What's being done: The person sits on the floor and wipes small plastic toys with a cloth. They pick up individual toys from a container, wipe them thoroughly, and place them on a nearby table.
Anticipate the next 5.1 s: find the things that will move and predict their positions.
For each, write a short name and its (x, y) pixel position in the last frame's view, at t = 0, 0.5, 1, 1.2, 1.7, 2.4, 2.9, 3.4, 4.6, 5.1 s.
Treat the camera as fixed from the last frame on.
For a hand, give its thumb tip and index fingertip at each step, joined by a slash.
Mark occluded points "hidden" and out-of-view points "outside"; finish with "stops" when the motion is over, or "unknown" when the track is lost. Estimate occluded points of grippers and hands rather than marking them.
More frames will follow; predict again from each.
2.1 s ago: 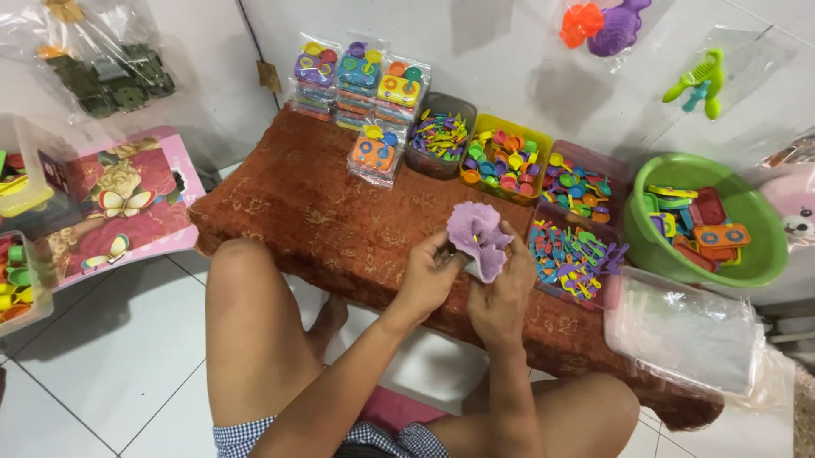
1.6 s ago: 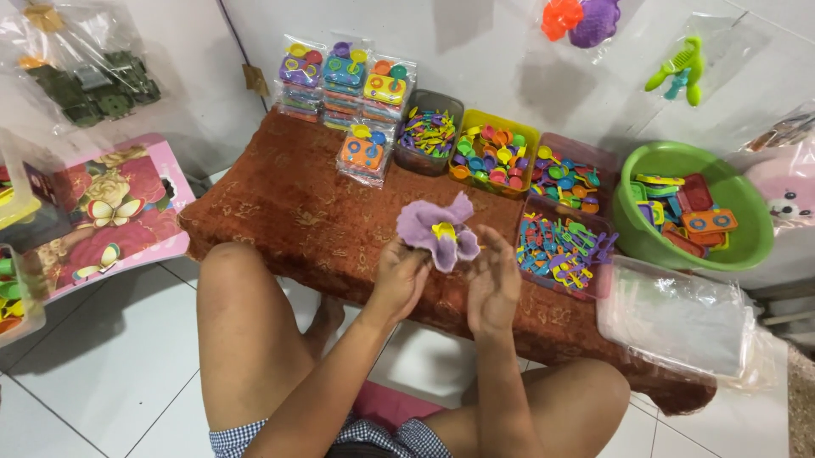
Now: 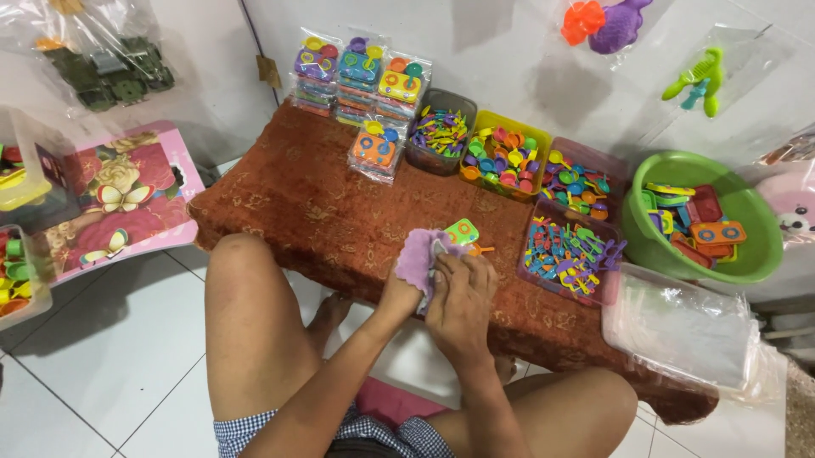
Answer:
purple and grey wiping cloth: (420, 258) (431, 259) (427, 273) (430, 277) (429, 272) (415, 272) (427, 277) (427, 275) (418, 266) (419, 266)
left hand: (433, 243)/(446, 241) (434, 254)/(442, 243) (419, 255)/(432, 260) (427, 257)/(431, 260) (429, 255)/(429, 257) (420, 244)/(426, 250) (429, 252)/(431, 262) (431, 248)/(429, 252) (430, 249)/(419, 249) (423, 258)/(421, 253)
right hand: (438, 273)/(440, 260) (449, 271)/(449, 255) (448, 268)/(449, 262) (442, 268)/(458, 261) (439, 269)/(443, 265) (426, 276)/(440, 252) (433, 272)/(443, 252) (434, 267)/(447, 254) (433, 278)/(433, 246) (434, 274)/(436, 248)

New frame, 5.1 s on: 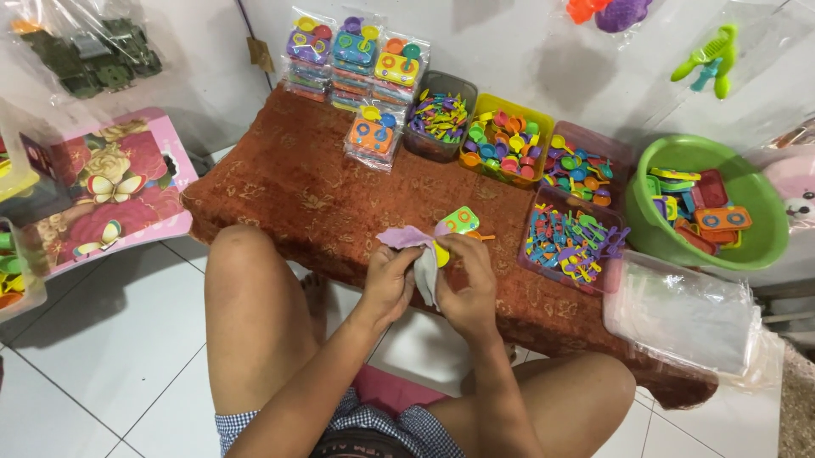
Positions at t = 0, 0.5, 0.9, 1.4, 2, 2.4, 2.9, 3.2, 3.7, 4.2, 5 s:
purple and grey wiping cloth: (420, 257) (423, 258) (425, 259) (427, 259) (426, 248) (422, 259) (432, 258) (433, 255) (428, 264) (430, 261) (437, 260)
small yellow toy pan: (442, 254) (440, 250) (443, 255) (448, 254) (452, 248) (449, 251) (449, 256) (451, 251) (452, 250) (458, 243) (457, 240)
left hand: (424, 249)/(422, 244) (422, 247)/(423, 237) (428, 246)/(428, 241) (434, 256)/(431, 237) (426, 247)/(426, 233) (409, 237)/(426, 237) (444, 245)/(443, 237) (445, 241)/(441, 234) (432, 233)/(434, 239) (417, 237)/(419, 244) (427, 244)/(436, 242)
right hand: (436, 266)/(439, 239) (439, 262)/(447, 239) (438, 266)/(439, 244) (439, 268)/(447, 245) (446, 259)/(460, 235) (445, 261)/(451, 240) (443, 264)/(449, 236) (438, 265)/(459, 228) (434, 258)/(459, 235) (447, 250)/(468, 228) (446, 248)/(468, 229)

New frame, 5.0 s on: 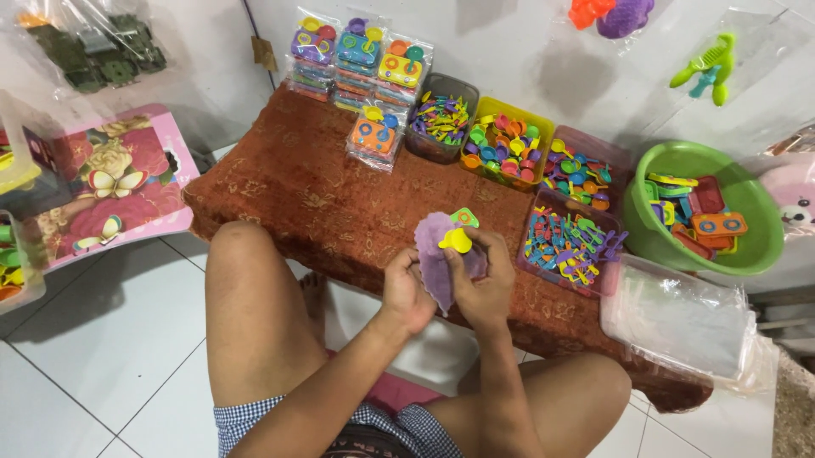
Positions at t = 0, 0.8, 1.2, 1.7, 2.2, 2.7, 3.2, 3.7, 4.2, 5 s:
small yellow toy pan: (457, 240) (452, 244) (462, 247) (457, 256) (456, 247) (452, 252) (446, 254) (443, 253) (449, 249) (450, 250)
left hand: (427, 244)/(436, 242) (410, 238)/(438, 232) (409, 226)/(448, 228) (417, 229)/(442, 233) (436, 252)/(444, 244) (444, 241)/(443, 239) (435, 241)/(435, 235) (434, 246)/(431, 237) (437, 245)/(434, 237) (443, 250)/(441, 242)
right hand: (446, 248)/(468, 229) (444, 250)/(463, 235) (452, 258)/(487, 228) (442, 262)/(455, 236) (447, 258)/(463, 231) (440, 265)/(453, 238) (439, 265)/(448, 241) (434, 263)/(448, 240) (443, 262)/(457, 237) (444, 265)/(451, 239)

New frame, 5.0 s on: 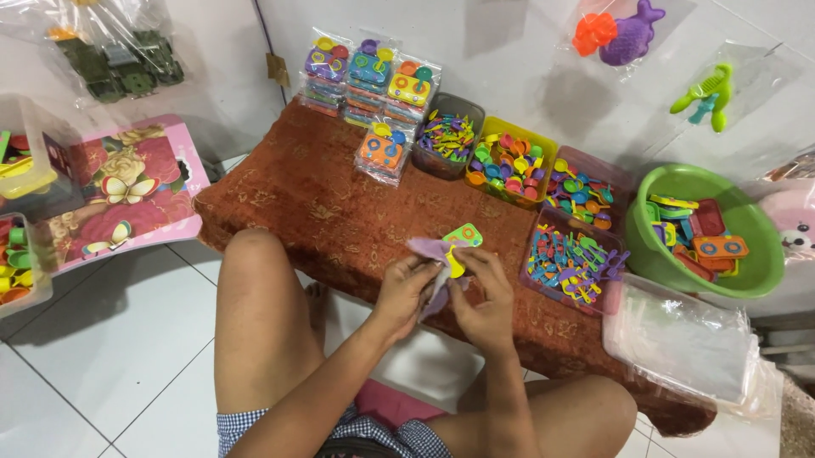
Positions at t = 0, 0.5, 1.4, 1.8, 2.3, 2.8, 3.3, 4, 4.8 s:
purple and grey wiping cloth: (436, 270) (432, 264) (438, 286) (440, 288) (435, 282) (442, 285) (433, 285) (432, 279) (436, 272)
small yellow toy pan: (455, 263) (449, 269) (439, 266) (435, 267) (436, 268) (436, 270) (436, 271) hidden hidden
left hand: (448, 263)/(446, 255) (440, 257)/(435, 250) (426, 249)/(426, 248) (426, 256)/(425, 251) (439, 260)/(437, 253) (447, 271)/(443, 253) (434, 261)/(436, 255) (439, 263)/(436, 256) (444, 258)/(441, 249)
right hand: (449, 278)/(456, 252) (439, 282)/(457, 245) (476, 262)/(465, 259) (452, 273)/(451, 263) (450, 269)/(448, 267) (458, 271)/(461, 264) (452, 274)/(456, 262) (450, 270)/(458, 261) (442, 275)/(451, 251)

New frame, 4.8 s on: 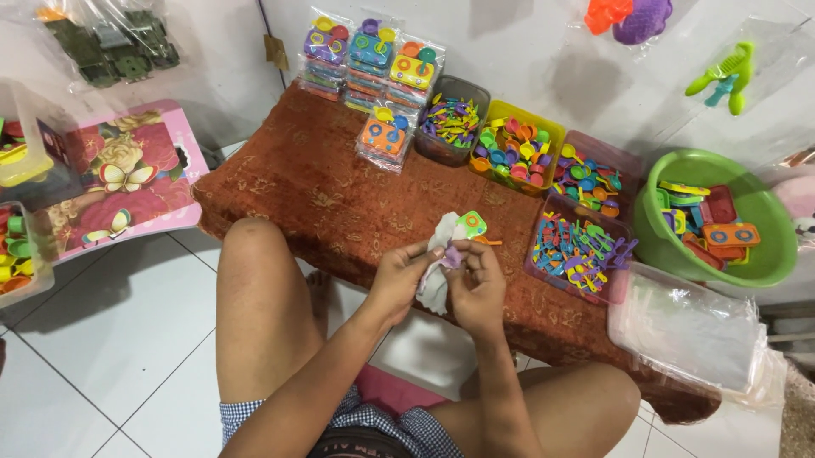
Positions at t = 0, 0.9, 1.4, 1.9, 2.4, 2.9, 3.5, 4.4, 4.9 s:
purple and grey wiping cloth: (441, 262) (454, 266) (433, 262) (448, 265) (448, 261) (445, 260) (442, 261) (454, 227) (447, 246)
small yellow toy pan: hidden (454, 268) (454, 265) (453, 262) (453, 260) (448, 257) (445, 253) (439, 246) (430, 239)
left hand: (449, 247)/(446, 238) (451, 256)/(449, 243) (444, 249)/(441, 243) (451, 269)/(452, 241) (461, 262)/(445, 242) (442, 242)/(447, 243) (439, 246)/(445, 250) (437, 238)/(436, 232) (437, 245)/(433, 227)
right hand: (446, 265)/(457, 241) (464, 252)/(469, 241) (437, 265)/(460, 239) (472, 249)/(474, 238) (463, 259)/(470, 237) (460, 257)/(469, 237) (459, 258)/(470, 244) (443, 260)/(463, 242) (446, 264)/(467, 246)

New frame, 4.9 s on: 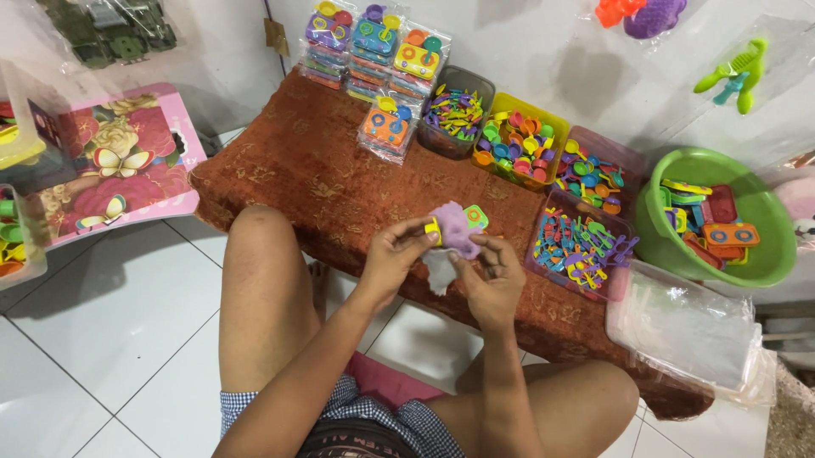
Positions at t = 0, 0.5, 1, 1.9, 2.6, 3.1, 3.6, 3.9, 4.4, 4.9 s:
purple and grey wiping cloth: (451, 238) (447, 254) (442, 266) (446, 228) (440, 227) (456, 242) (451, 257) (450, 266) (542, 266) (508, 251)
small yellow toy pan: (433, 230) (446, 245) (447, 241) (429, 242) (424, 235) (437, 242) (449, 260) (451, 254) (442, 203) (441, 211)
left hand: (441, 237)/(436, 218) (449, 246)/(446, 230) (449, 241)/(446, 235) (432, 231)/(435, 236) (417, 223)/(427, 225) (432, 233)/(435, 223) (450, 263)/(442, 253) (452, 262)/(437, 250) (449, 210)/(441, 199) (424, 201)/(433, 193)
right hand: (449, 256)/(471, 238) (443, 252)/(462, 238) (444, 251)/(454, 240) (438, 259)/(454, 233) (444, 258)/(468, 230) (464, 254)/(490, 226) (460, 257)/(469, 241) (462, 254)/(473, 223) (578, 264)/(589, 238) (538, 238)/(544, 222)

